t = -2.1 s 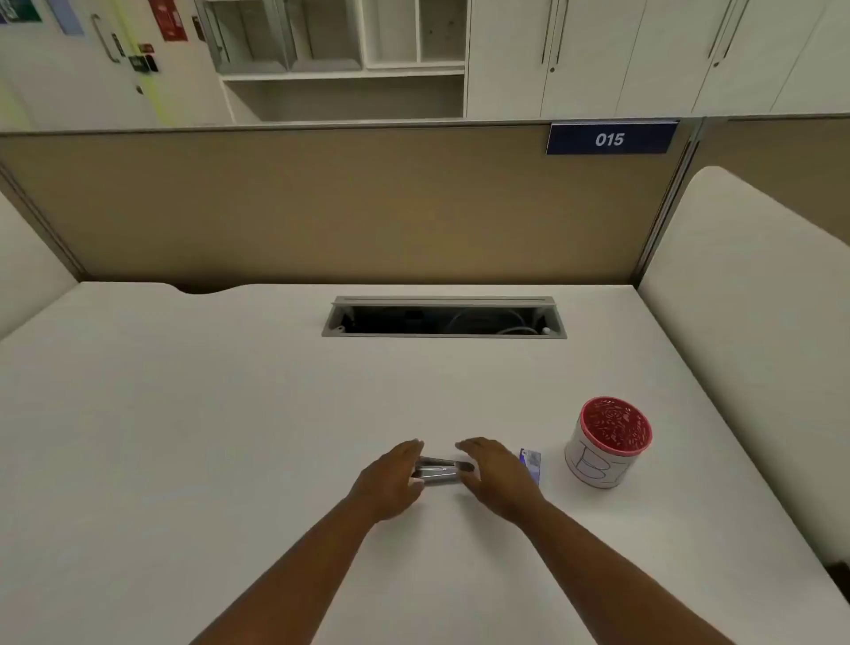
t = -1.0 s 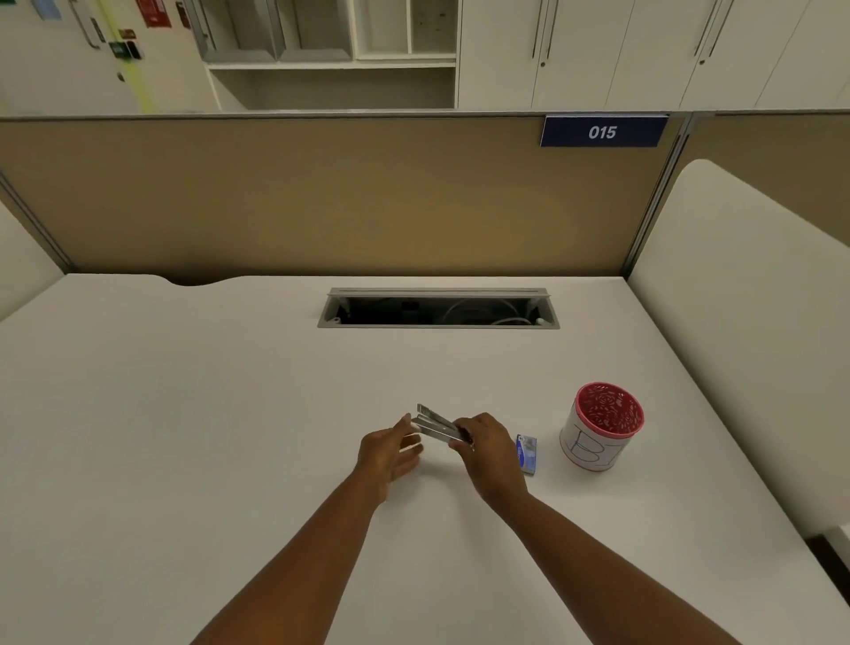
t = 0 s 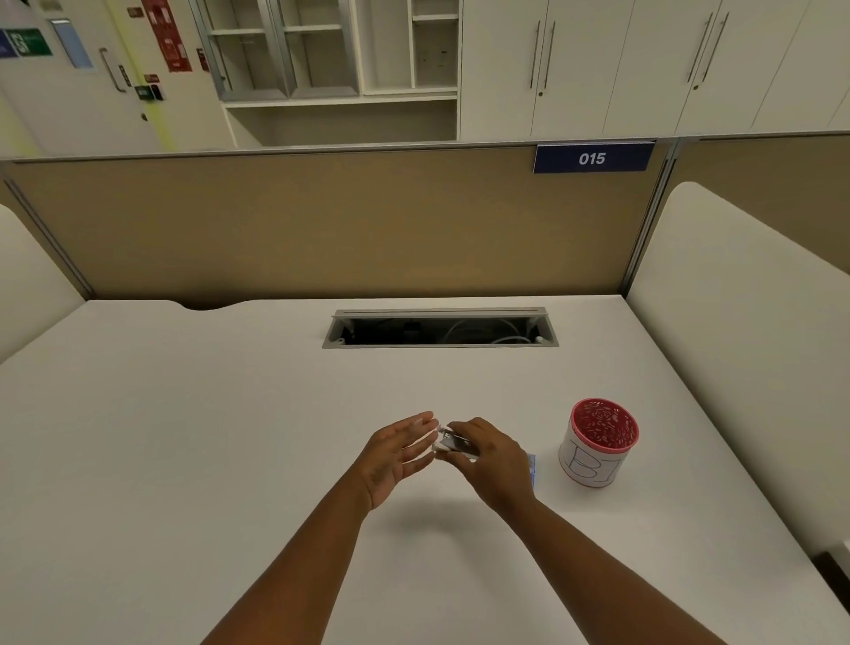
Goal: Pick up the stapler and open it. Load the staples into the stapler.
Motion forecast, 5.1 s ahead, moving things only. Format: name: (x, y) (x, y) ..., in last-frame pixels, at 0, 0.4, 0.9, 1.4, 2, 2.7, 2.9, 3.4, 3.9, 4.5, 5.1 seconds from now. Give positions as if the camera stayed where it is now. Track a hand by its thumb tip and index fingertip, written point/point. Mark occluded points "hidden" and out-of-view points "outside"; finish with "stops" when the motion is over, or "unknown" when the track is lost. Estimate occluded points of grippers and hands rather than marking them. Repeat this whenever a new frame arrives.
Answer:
silver metal stapler: (460, 443) (459, 439) (458, 449) (460, 442) (458, 436) (456, 459) (453, 460) (443, 437) (439, 434) (420, 417) (437, 437)
left hand: (423, 420)/(435, 412) (419, 421)/(437, 426) (413, 420)/(437, 427) (393, 435)/(417, 438) (404, 434)/(428, 439) (435, 422)/(446, 431) (429, 421)/(448, 433) (428, 423)/(448, 440) (422, 433)/(446, 433) (373, 392)/(383, 392) (396, 384)/(415, 389)
right hand: (435, 444)/(446, 423) (433, 445)/(449, 420) (451, 420)/(441, 435) (439, 446)/(445, 435) (434, 439)/(443, 423) (441, 414)/(441, 421) (442, 411)/(442, 419) (439, 410)/(446, 416) (439, 391)/(444, 395) (461, 426)/(457, 408) (418, 421)/(410, 382)

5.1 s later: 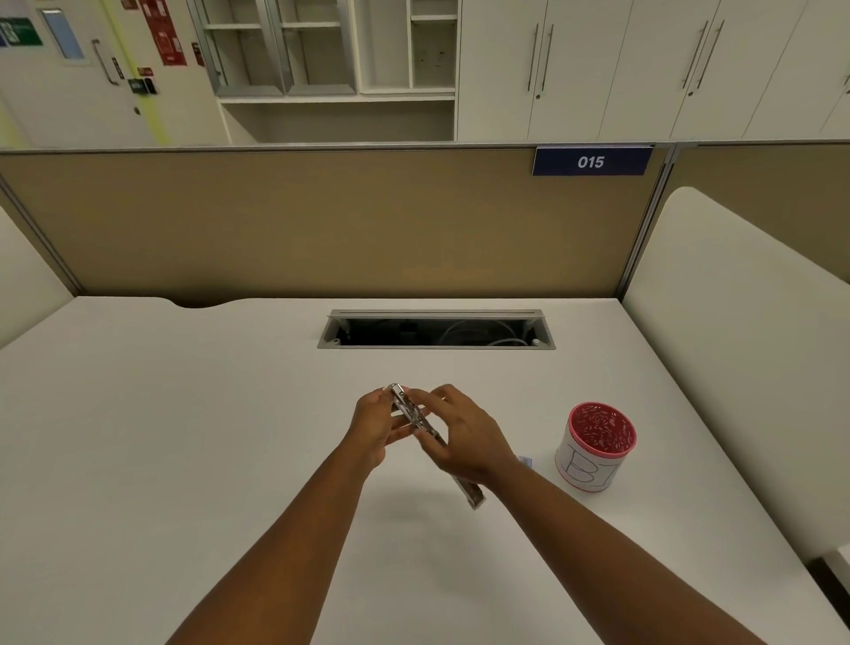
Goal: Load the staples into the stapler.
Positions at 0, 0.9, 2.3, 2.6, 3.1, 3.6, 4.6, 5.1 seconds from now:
silver metal stapler: (434, 440) (438, 456) (428, 460) (432, 463) (434, 460) (436, 455) (434, 486) (432, 481)
left hand: (393, 386)/(413, 392) (401, 405)/(422, 413) (408, 393)/(419, 397) (410, 394)/(418, 393) (403, 393)/(419, 402) (397, 414)/(414, 416) (391, 484)/(404, 478) (398, 495)/(404, 490)
right hand: (415, 424)/(407, 385) (414, 434)/(413, 417) (430, 442)/(430, 408) (418, 441)/(424, 393) (444, 420)/(442, 404) (453, 470)/(436, 462) (470, 470)/(454, 472) (448, 472)/(437, 478)

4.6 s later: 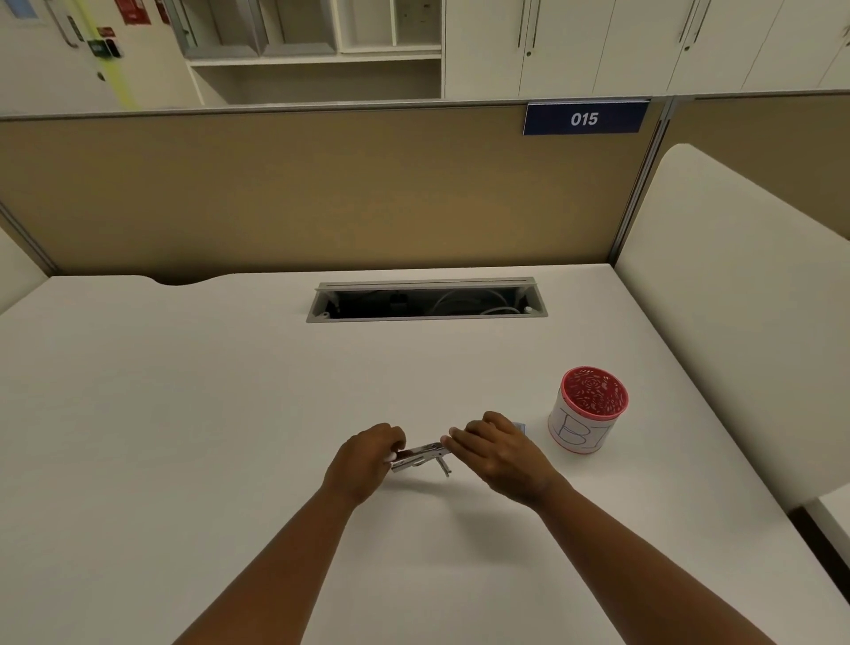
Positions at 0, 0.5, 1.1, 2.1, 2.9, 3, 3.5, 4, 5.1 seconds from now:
silver metal stapler: (428, 453) (425, 449) (432, 438) (443, 437) (438, 458) (437, 455) (440, 439) (431, 439) (435, 432)
left hand: (385, 453)/(398, 448) (393, 464)/(398, 458) (401, 463)/(409, 456) (414, 435)/(426, 435) (422, 480)/(410, 454) (421, 480)/(406, 454) (410, 427)/(412, 433) (391, 392)/(409, 423) (419, 410)/(426, 397)
right hand: (463, 437)/(448, 440) (442, 439)/(431, 445) (468, 414)/(456, 418) (473, 428)/(458, 424) (473, 466)/(463, 456) (473, 458)/(465, 450) (467, 445)/(462, 442) (459, 449)/(448, 450) (453, 455)/(444, 450)

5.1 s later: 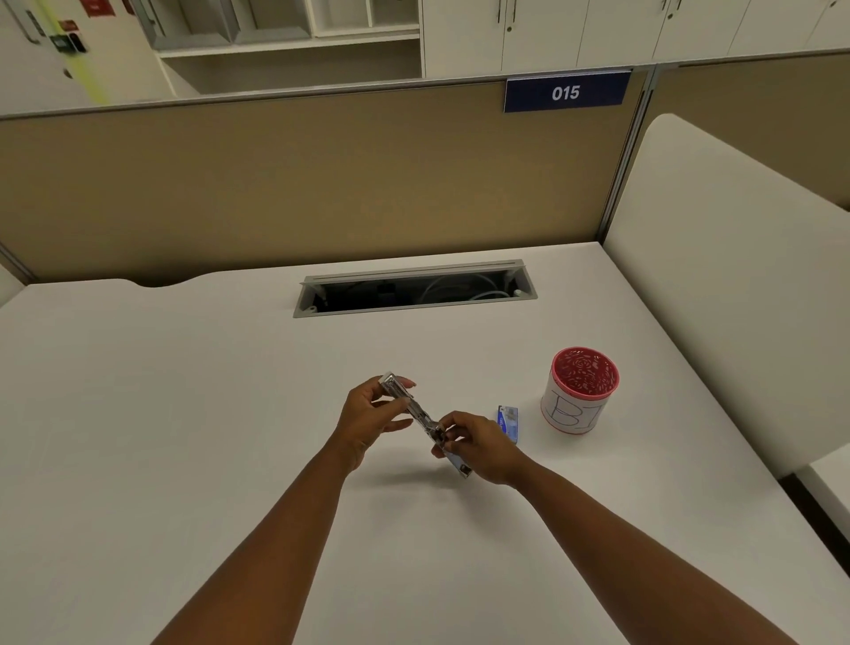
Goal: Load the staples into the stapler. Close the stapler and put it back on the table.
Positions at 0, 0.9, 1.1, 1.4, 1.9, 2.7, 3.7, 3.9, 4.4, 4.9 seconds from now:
silver metal stapler: (426, 422) (429, 411) (432, 410) (434, 414) (436, 420) (443, 416) (399, 402) (396, 403) (424, 428) (424, 428)
short piece of staples: hidden hidden hidden hidden hidden (437, 474) (437, 474) (437, 474) (438, 473) (524, 365)
left hand: (408, 400)/(415, 387) (413, 401)/(398, 400) (417, 401)/(413, 408) (424, 413)/(425, 410) (424, 413)/(425, 412) (397, 432)/(400, 426) (364, 432)/(366, 422) (363, 433)/(361, 422) (371, 460)/(342, 420) (390, 474)/(348, 416)
right hand: (446, 443)/(436, 439) (458, 423)/(446, 419) (462, 424)/(450, 419) (463, 427)/(450, 422) (468, 432)/(453, 426) (481, 430)/(458, 427) (437, 417)/(433, 418) (438, 408)/(431, 407) (435, 470)/(434, 463) (527, 364)/(529, 362)

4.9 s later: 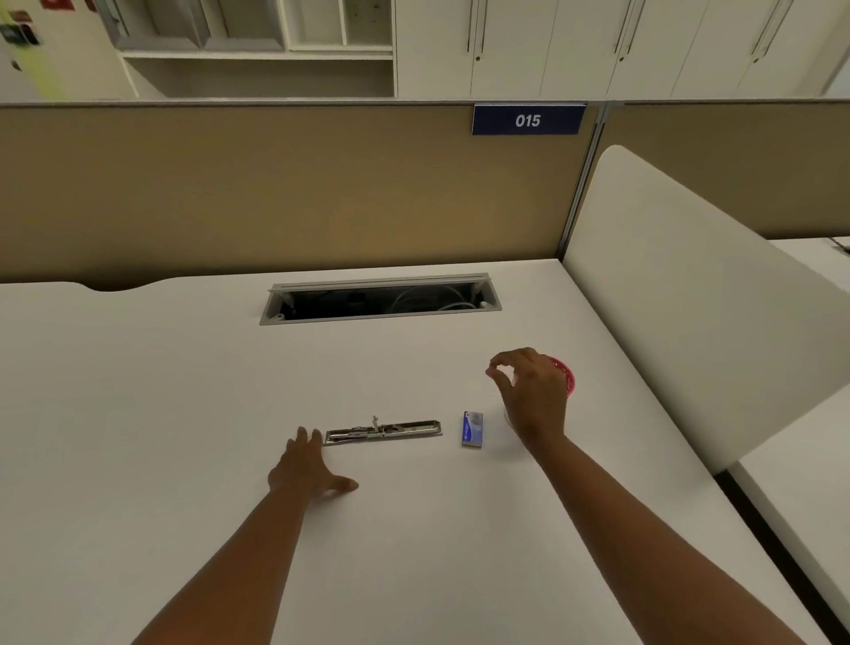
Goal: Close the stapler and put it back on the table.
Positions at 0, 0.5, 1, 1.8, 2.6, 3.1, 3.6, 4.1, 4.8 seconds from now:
small blue staple box: (473, 428) (473, 428) (473, 428) (469, 426) (407, 402) (407, 401) (407, 404) stops
left hand: (357, 480)/(315, 423) (358, 481)/(319, 428) (359, 479)/(320, 431) (360, 480)/(316, 422) (383, 402)/(405, 392) (387, 398)/(398, 390) (392, 403)/(399, 393) stops
right hand: (491, 369)/(493, 367) (541, 379)/(546, 374) (549, 378)/(549, 369) (467, 434)/(481, 423) (414, 406)/(418, 375) (416, 396)/(416, 380) (425, 391)/(422, 392) (446, 392)/(437, 385) (435, 390)/(440, 396)

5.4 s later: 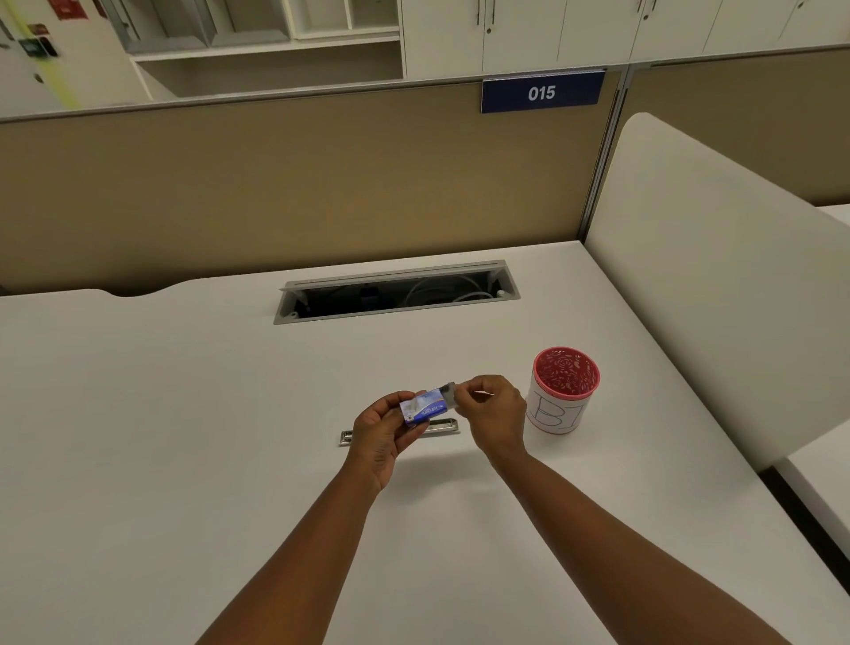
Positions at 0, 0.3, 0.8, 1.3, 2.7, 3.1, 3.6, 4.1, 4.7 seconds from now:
silver metal stapler: (400, 432) (400, 432) (400, 432) (400, 432) (400, 432) (400, 432) (400, 432) (368, 414) (351, 387)
small blue staple box: (424, 406) (415, 407) (401, 409) (410, 413) (427, 410) (429, 420) (486, 418) stops
longer strip of staples: (454, 392) (469, 380) (470, 456) (468, 462) (468, 462) (468, 462) (468, 462) hidden hidden
left hand: (413, 404)/(415, 396) (403, 408)/(405, 397) (391, 412)/(392, 400) (398, 412)/(402, 400) (414, 404)/(420, 396) (415, 412)/(420, 398) (339, 411)/(343, 400) (333, 434)/(330, 421) (353, 409)/(354, 396)
right hand: (459, 386)/(461, 393) (470, 374)/(467, 382) (468, 446)/(472, 448) (460, 396)/(449, 394) (452, 401)/(453, 392) (430, 433)/(427, 400) (491, 426)/(497, 417) (424, 434)/(419, 419) (412, 413)/(404, 406)

